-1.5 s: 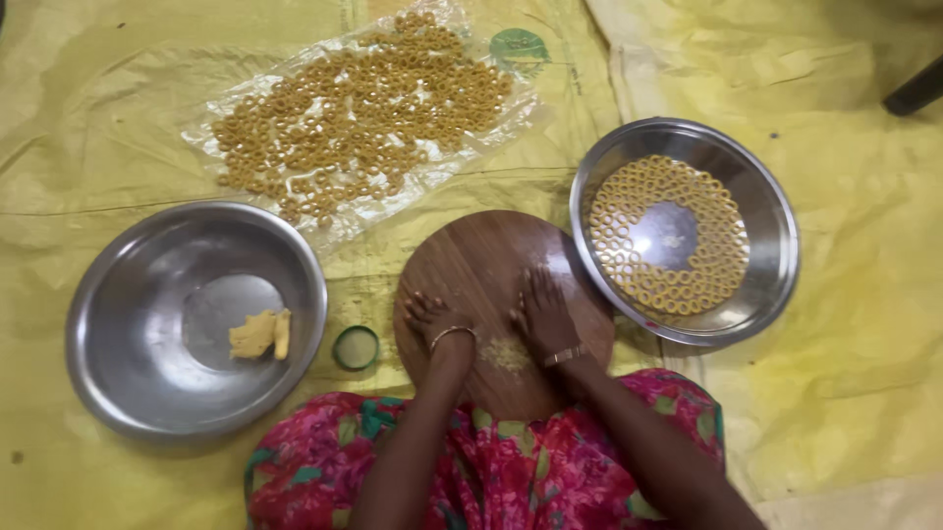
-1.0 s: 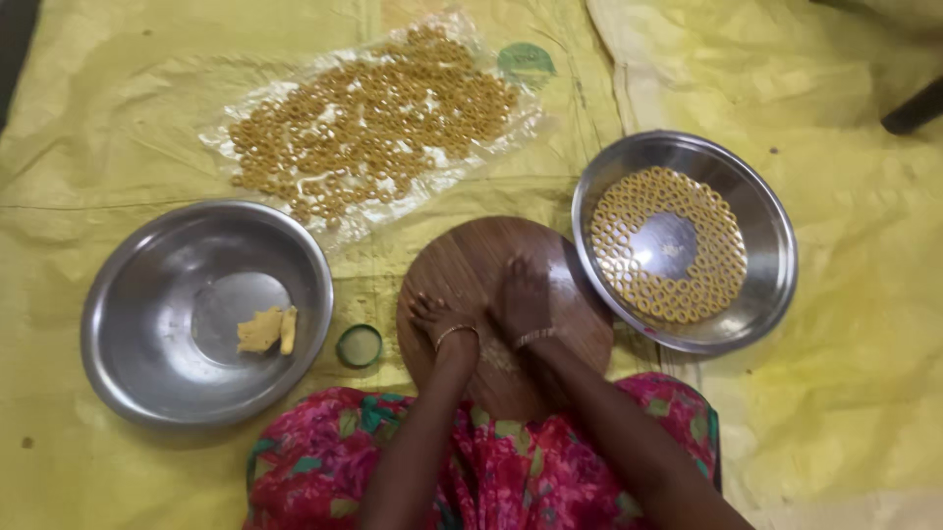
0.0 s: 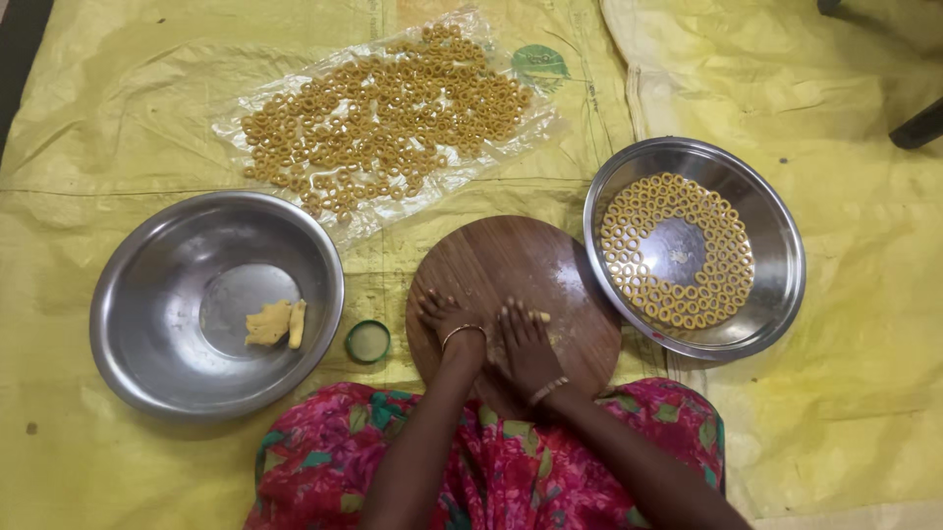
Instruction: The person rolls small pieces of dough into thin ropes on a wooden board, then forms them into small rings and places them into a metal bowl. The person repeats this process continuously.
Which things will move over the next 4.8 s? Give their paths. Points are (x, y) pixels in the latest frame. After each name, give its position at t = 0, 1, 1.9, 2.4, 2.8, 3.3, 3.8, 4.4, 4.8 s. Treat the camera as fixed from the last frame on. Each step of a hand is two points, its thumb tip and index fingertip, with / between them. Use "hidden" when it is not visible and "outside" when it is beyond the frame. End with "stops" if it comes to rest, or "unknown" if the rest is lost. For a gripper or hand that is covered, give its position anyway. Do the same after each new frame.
yellow dough rope: (528, 315) (522, 336) stops
clear plastic sheet with dough rings: (383, 127) (398, 128) (428, 149) stops
left hand: (469, 329)/(444, 293) (472, 345)/(446, 313) (466, 330)/(451, 315) (421, 284)/(416, 282) (414, 266)/(410, 262) (413, 265)/(412, 259) (416, 262)/(413, 259) (418, 268)/(415, 265) (418, 269)/(416, 267)
right hand: (493, 351)/(503, 309) (502, 171)/(506, 176) (481, 211)/(473, 195) (362, 244)/(348, 223) (349, 214)/(335, 192) (336, 186)/(329, 160) (374, 160)/(369, 139) (387, 148)/(386, 118) (415, 160)/(421, 129)

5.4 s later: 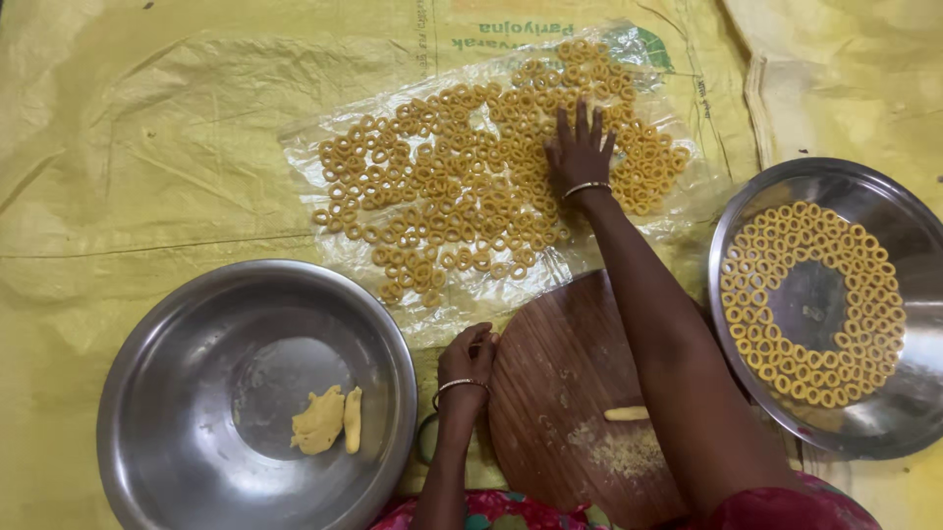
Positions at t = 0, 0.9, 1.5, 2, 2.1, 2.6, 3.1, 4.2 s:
yellow dough rope: (629, 414) (629, 414) (629, 414) (629, 414) (629, 414) (631, 411) (633, 408) (598, 376)
left hand: (495, 335)/(487, 326) (494, 335)/(486, 325) (492, 350)/(486, 329) (508, 362)/(490, 329) (535, 378)/(499, 329) (549, 414)/(499, 346) (512, 359)/(486, 330) (514, 357)/(487, 330)
right hand: (544, 149)/(558, 111) (445, 200)/(438, 160) (518, 204)/(527, 168) (606, 235)/(603, 212) (594, 329)/(602, 295) (579, 308)/(593, 264) (593, 446)/(588, 400) (592, 402)/(613, 354)

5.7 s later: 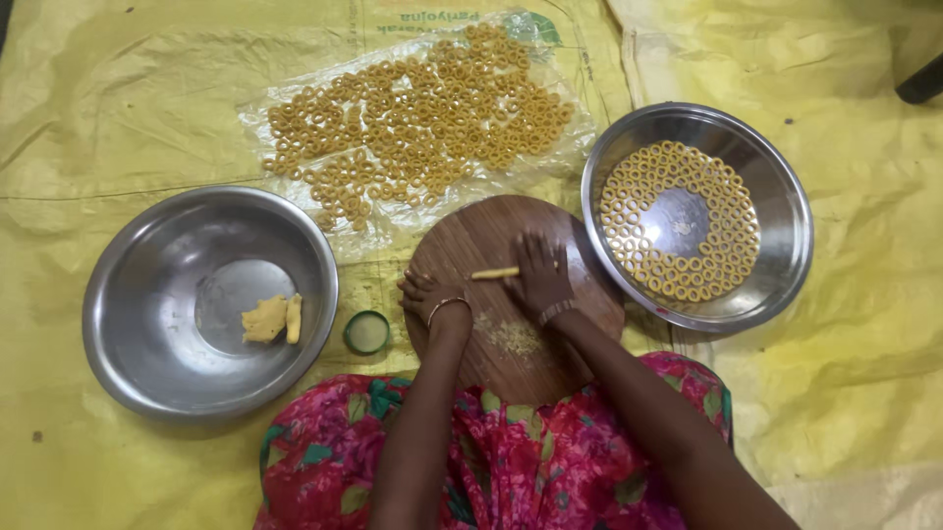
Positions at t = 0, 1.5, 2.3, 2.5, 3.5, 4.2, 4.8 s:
yellow dough rope: (505, 272) (524, 250) (517, 284) (510, 262) (507, 274) (498, 290) (498, 289)
left hand: (453, 298)/(424, 275) (454, 346)/(428, 296) (450, 311)/(427, 296) (447, 311)/(423, 296) (451, 319)/(433, 289) (447, 327)/(426, 296) (445, 327)/(415, 296)
right hand: (503, 277)/(518, 234) (457, 250)/(463, 211) (461, 314)/(459, 274) (444, 274)/(444, 236) (452, 305)/(440, 270) (459, 333)/(445, 296) (456, 330)/(451, 293)

